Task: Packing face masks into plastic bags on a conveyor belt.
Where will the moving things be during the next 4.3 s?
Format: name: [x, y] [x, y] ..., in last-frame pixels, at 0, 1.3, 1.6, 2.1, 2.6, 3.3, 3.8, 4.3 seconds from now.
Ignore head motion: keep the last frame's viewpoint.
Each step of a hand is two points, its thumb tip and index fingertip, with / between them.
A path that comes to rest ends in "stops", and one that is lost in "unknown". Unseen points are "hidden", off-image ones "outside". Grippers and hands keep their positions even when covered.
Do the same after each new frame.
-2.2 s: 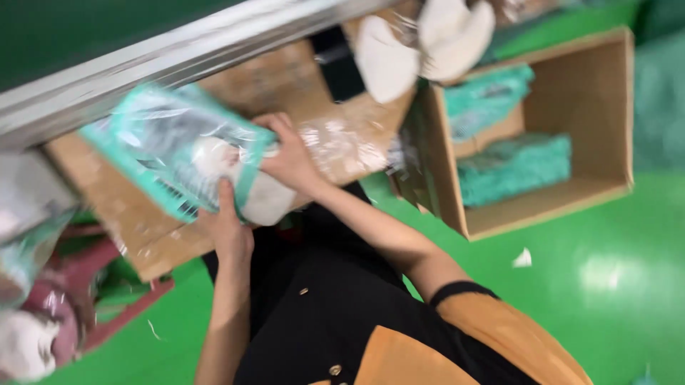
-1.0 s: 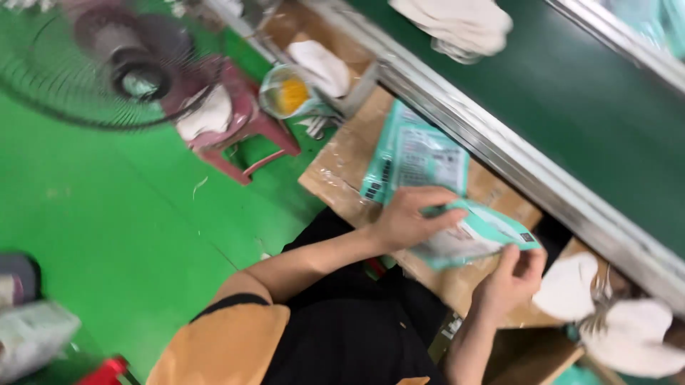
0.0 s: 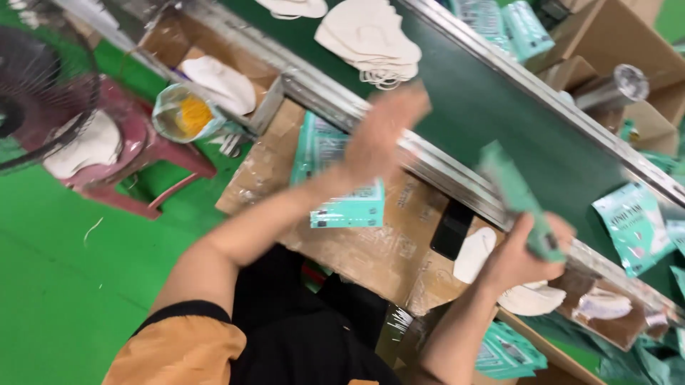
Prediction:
teal plastic mask bag: [521, 203] [611, 239] stops
teal plastic mask bag: [348, 200] [348, 200] [352, 162] [361, 170] [405, 171] [403, 188] [401, 252] [405, 264]
stack of white face masks: [368, 41] [401, 251] [413, 248] [328, 216] [361, 228] [403, 193] hidden hidden
left hand: [420, 149]/[426, 105] [408, 252]/[419, 218] [362, 211]/[375, 206] [379, 208]/[388, 203] [403, 222]/[404, 205] [404, 245]/[404, 241] [438, 264]/[451, 257] [446, 241]/[452, 239]
right hand: [521, 211]/[530, 215] [419, 261]/[443, 246] [439, 258]/[444, 248] [393, 220]/[406, 211] [420, 229]/[428, 223] [420, 238]/[420, 236] [420, 269]/[433, 265] [477, 270]/[476, 270]

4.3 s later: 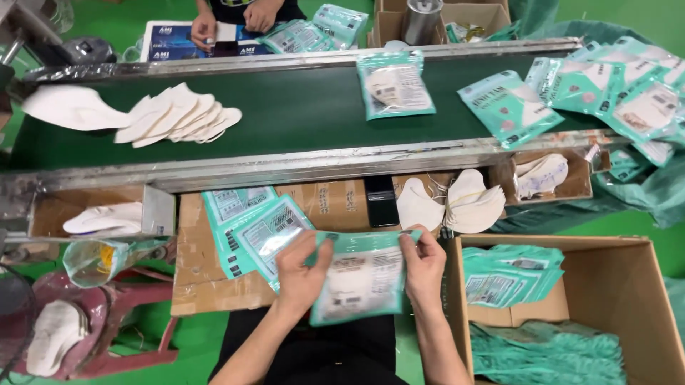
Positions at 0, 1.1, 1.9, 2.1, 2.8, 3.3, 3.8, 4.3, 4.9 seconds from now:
teal plastic mask bag: [359, 276] [517, 137] hidden hidden hidden hidden hidden hidden hidden
pile of filled teal mask bags: [615, 88] [615, 88] [663, 96] outside [642, 145] [624, 167] [624, 167] [624, 167] hidden
left hand: [328, 242]/[332, 238] [452, 176]/[459, 139] [489, 158]/[514, 116] [490, 143]/[512, 102] [509, 140]/[534, 101] [498, 146]/[524, 109] [496, 151]/[522, 113] [473, 149]/[499, 114] [235, 150]/[225, 122]
right hand: [401, 238]/[400, 238] [578, 141]/[586, 143] [635, 142]/[651, 120] [614, 179]/[632, 160] [621, 168]/[633, 165] [580, 159]/[591, 157] [605, 201]/[620, 200] [580, 216]/[585, 208] [497, 280]/[492, 273]

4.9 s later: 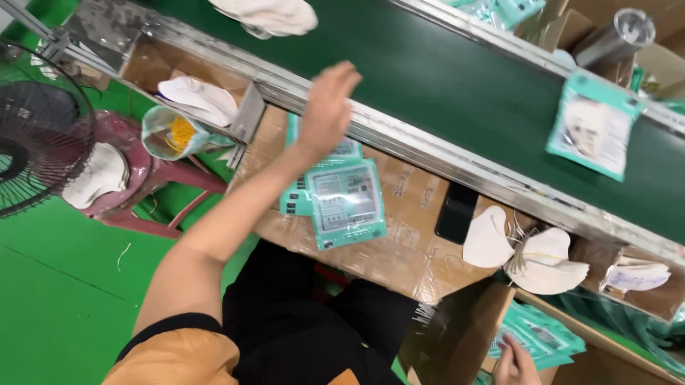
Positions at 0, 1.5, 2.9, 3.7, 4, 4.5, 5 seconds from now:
teal plastic mask bag: [347, 201] [347, 201] [368, 178] [391, 182] [389, 216] [403, 227] [391, 229]
stack of white face masks: [265, 14] [410, 238] [378, 218] [406, 175] hidden hidden hidden
left hand: [350, 105]/[358, 75] [394, 256]/[404, 203] [366, 216]/[366, 213] [385, 243]/[389, 236] [388, 216]/[398, 196] [373, 199]/[369, 201] [383, 212]/[384, 208]
right hand: [508, 341]/[508, 333] [393, 251]/[442, 220] [386, 225]/[395, 222] [400, 225]/[397, 223] [394, 240]/[398, 226] [450, 226]/[448, 230] [414, 228]/[414, 221]

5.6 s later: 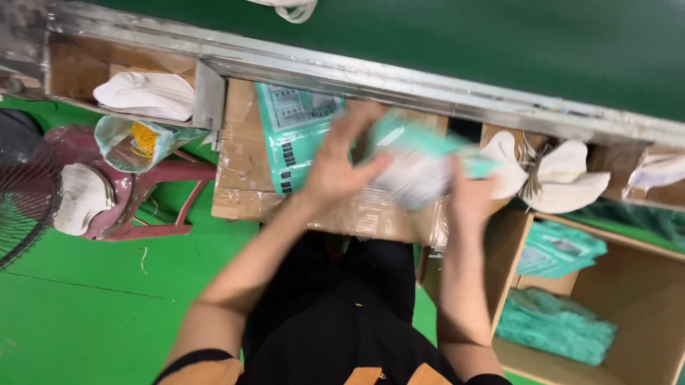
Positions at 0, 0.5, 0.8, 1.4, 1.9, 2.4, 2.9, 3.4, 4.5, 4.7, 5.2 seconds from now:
teal plastic mask bag: [423, 158] [603, 76] stops
teal plastic mask bag: [300, 152] [300, 152] [300, 152] [300, 152] [300, 152] [299, 150] [334, 132] [361, 120] [410, 191] [412, 204] [406, 212]
stack of white face masks: [287, 9] outside [431, 178] [411, 194] [411, 184] [359, 151] [364, 186] [391, 174] hidden hidden hidden
left hand: [381, 150]/[366, 107] [351, 37]/[361, 18] [407, 199]/[416, 144] [399, 213]/[398, 154] [394, 197]/[393, 161] [311, 131]/[313, 126] [343, 160]/[343, 151] [372, 172]/[363, 156] [373, 171]/[376, 168] [377, 176]/[373, 172] [375, 177]/[372, 178]
right hand: [462, 152]/[476, 149] [434, 132]/[457, 98] [423, 188]/[430, 167] [396, 208]/[439, 166] [414, 196]/[423, 178] [379, 144]/[376, 134] [371, 173]/[379, 168] [399, 163]/[412, 151] [454, 183]/[462, 175] [463, 185]/[460, 176] [455, 183]/[452, 186]

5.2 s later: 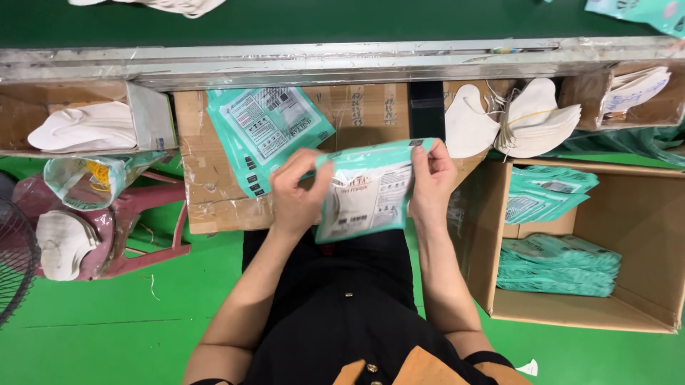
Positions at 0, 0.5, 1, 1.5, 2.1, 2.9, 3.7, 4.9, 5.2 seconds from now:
teal plastic mask bag: [367, 190] [363, 170] [467, 7] stops
teal plastic mask bag: [274, 124] [274, 124] [274, 124] [274, 124] [274, 124] [239, 136] [296, 124] [364, 179] [363, 184]
stack of white face masks: [171, 6] [171, 6] outside [368, 163] [366, 172] [300, 163] [330, 162] hidden hidden
left hand: [327, 161]/[324, 163] [346, 160]/[342, 156] [238, 14]/outside [371, 195]/[339, 120] [371, 191]/[359, 137] [297, 152]/[298, 136] [322, 164]/[319, 155] [320, 160]/[319, 159] [331, 166]/[329, 161]
right hand: [414, 149]/[412, 152] [376, 158]/[380, 148] [375, 120]/[379, 92] [373, 175]/[389, 139] [365, 189]/[395, 139] [333, 145]/[332, 135] [350, 147]/[357, 131] [409, 149]/[410, 145] [403, 154]/[404, 150]

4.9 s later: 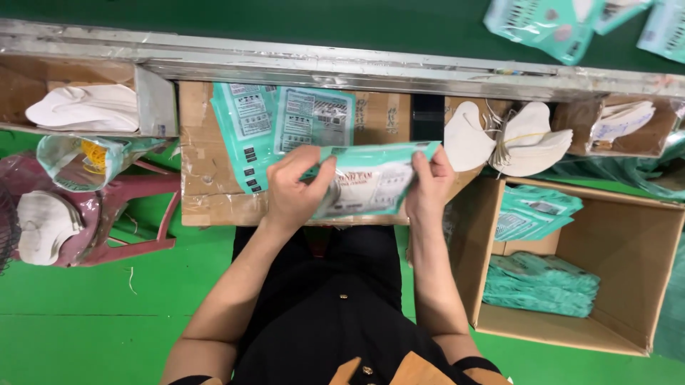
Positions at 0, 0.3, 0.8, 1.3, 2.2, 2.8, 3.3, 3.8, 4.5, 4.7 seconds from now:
teal plastic mask bag: [375, 180] [372, 185] [396, 139] [406, 46] [503, 49] stops
stack of white face masks: hidden hidden outside [297, 73] [390, 180] [396, 185] [404, 181] [395, 186] [393, 171] [346, 188]
left hand: [331, 158]/[330, 156] [340, 164]/[338, 160] [337, 135]/[325, 103] unknown
right hand: [415, 156]/[416, 152] [409, 160]/[410, 156] [420, 133]/[432, 126] [402, 89]/[378, 50] [386, 195]/[409, 154] [388, 197]/[420, 153] [388, 196]/[427, 154] [401, 196]/[400, 177] [407, 175]/[414, 161] [371, 175]/[376, 176]

